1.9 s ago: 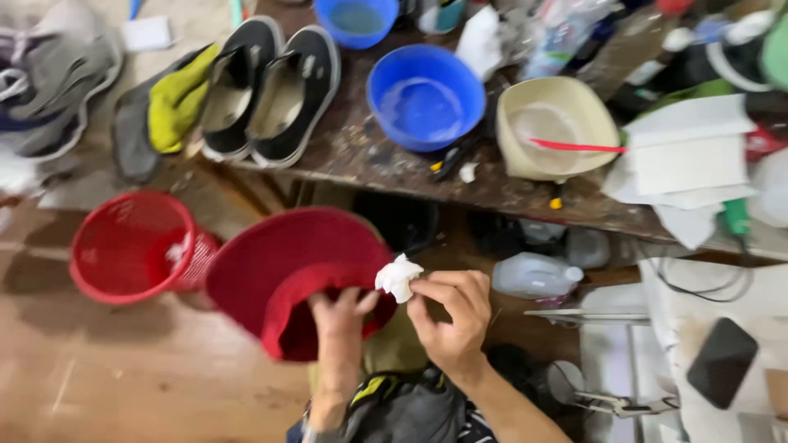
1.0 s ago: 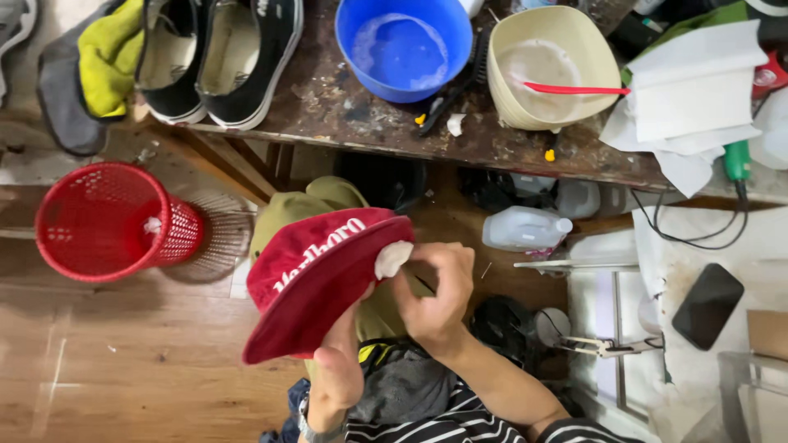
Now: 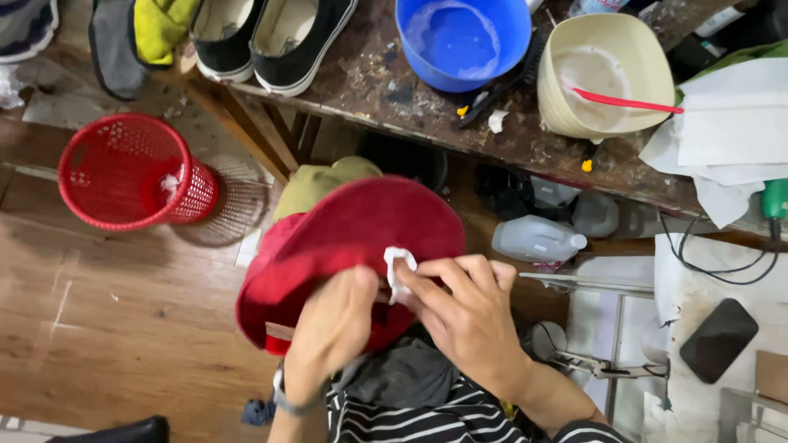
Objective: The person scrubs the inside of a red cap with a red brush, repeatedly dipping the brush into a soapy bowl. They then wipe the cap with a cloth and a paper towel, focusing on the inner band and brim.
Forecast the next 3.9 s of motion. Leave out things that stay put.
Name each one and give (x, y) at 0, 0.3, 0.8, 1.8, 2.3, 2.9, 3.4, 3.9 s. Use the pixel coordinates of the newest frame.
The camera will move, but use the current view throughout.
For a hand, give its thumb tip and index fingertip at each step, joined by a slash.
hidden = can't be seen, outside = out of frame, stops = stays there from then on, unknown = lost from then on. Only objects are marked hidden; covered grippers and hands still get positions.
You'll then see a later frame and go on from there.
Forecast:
red baseball cap: (348, 261) (352, 262) (346, 256) (334, 262) (331, 264) (333, 261) stops
crumpled white paper towel wad: (398, 269) (387, 271) (377, 252) (377, 252) (369, 259) (367, 240) (365, 238) (367, 231)
left hand: (364, 284)/(374, 310) (367, 251)/(386, 313) (338, 260)/(359, 248) (332, 268)/(377, 274) (336, 262)/(371, 292) (345, 260)/(362, 269) (325, 261)/(324, 225) (308, 272)/(345, 230)
right hand: (401, 302)/(396, 274) (396, 290)/(389, 286) (389, 267)/(379, 261) (382, 263)/(376, 264) (378, 270)/(373, 272) (370, 253)/(367, 250) (379, 250)/(371, 249) (373, 247)/(367, 252)

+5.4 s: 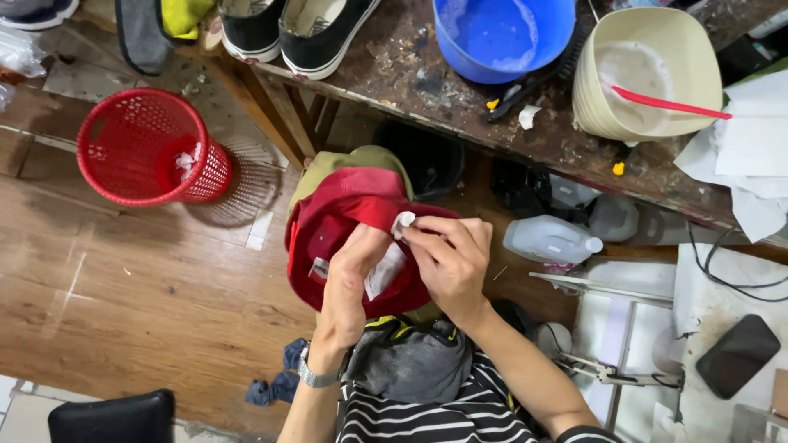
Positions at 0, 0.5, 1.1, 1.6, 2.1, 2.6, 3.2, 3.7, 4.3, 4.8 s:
red baseball cap: (359, 240) (358, 247) (362, 246) (373, 252) (382, 253) (386, 251) stops
crumpled white paper towel wad: (403, 224) (406, 222) (389, 226) (394, 225) (390, 217) (423, 203) (410, 219) (399, 210) (425, 207) (445, 208)
left hand: (348, 269)/(391, 210) (368, 278)/(376, 212) (360, 277)/(377, 213) (371, 285)/(394, 220) (364, 273)/(394, 208) (374, 282)/(397, 206) (375, 285)/(404, 203) (369, 285)/(403, 205) (365, 284)/(397, 203) (341, 278)/(372, 214)
right hand: (409, 234)/(403, 239) (413, 237)/(410, 228) (406, 237)/(395, 233) (406, 238)/(399, 233) (407, 228)/(400, 224) (432, 213)/(428, 202) (412, 240)/(410, 227) (415, 224)/(416, 220) (432, 216)/(432, 211) (448, 223)/(450, 220)

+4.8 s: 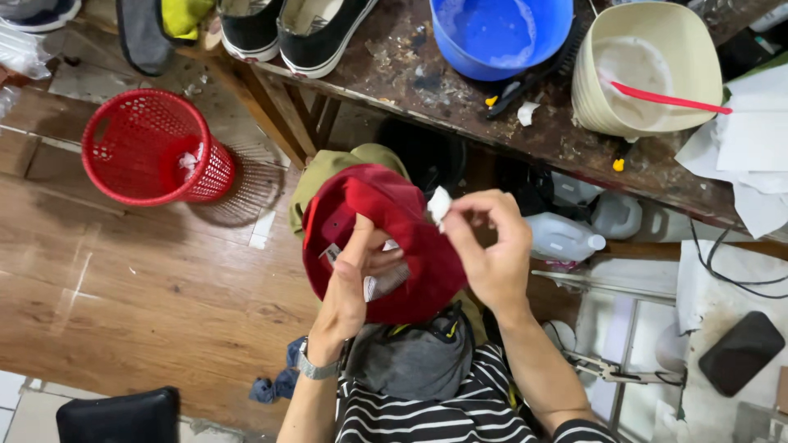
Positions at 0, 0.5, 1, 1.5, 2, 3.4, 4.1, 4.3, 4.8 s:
red baseball cap: (382, 244) (362, 240) (339, 224) (335, 219) (332, 214) (390, 237) (396, 261) (401, 274) (395, 273)
crumpled white paper towel wad: (440, 206) (445, 206) (464, 189) (448, 204) (465, 211) (486, 196) (435, 229) (389, 223) (388, 222)
left hand: (336, 275)/(369, 212) (281, 274)/(320, 197) (225, 278)/(259, 192) (208, 257)/(246, 189) (235, 249)/(263, 180) (327, 210)/(330, 203) (380, 288)/(373, 231) (389, 291)/(374, 224) (374, 280)/(368, 223)
right hand: (443, 220)/(445, 217) (453, 216)/(455, 216) (471, 202)/(475, 200) (454, 216)/(460, 212) (473, 222)/(473, 218) (462, 200)/(459, 205) (442, 244)/(453, 223) (389, 247)/(376, 229) (421, 222)/(397, 227)

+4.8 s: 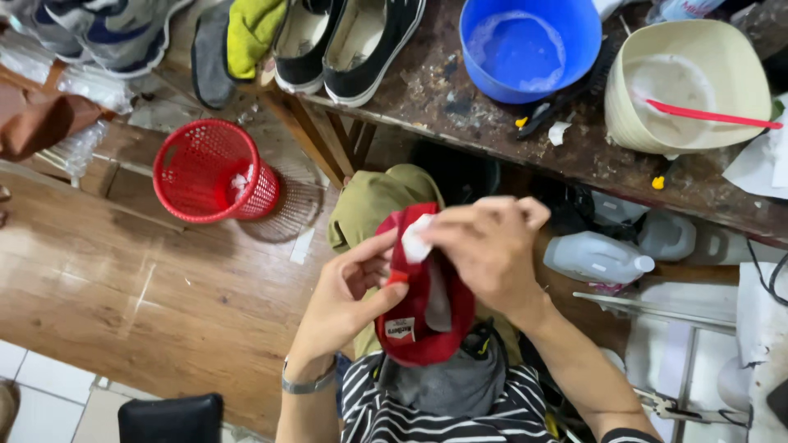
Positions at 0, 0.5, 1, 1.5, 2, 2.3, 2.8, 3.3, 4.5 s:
red baseball cap: (425, 285) (385, 277) (415, 249) (431, 235) (350, 215) (369, 205) (365, 212) (355, 210) (360, 248)
crumpled white paper towel wad: (417, 237) (528, 226) (519, 220) (511, 214) (504, 208) (440, 246) (427, 234) (423, 217) (386, 286)
left hand: (404, 292)/(399, 238) (321, 272)/(343, 256) (359, 211)/(355, 168) (357, 230)/(371, 223) (311, 255)/(345, 207) (341, 273)/(359, 230) (382, 297)/(373, 231) (344, 302)/(350, 229) (265, 264)/(316, 206)
right hand: (449, 237)/(427, 242) (528, 229)/(515, 233) (470, 265)/(470, 272) (489, 242)/(485, 246) (509, 212)/(489, 198) (452, 253)/(460, 241) (442, 244)/(444, 237) (433, 234)/(433, 227) (397, 297)/(390, 277)

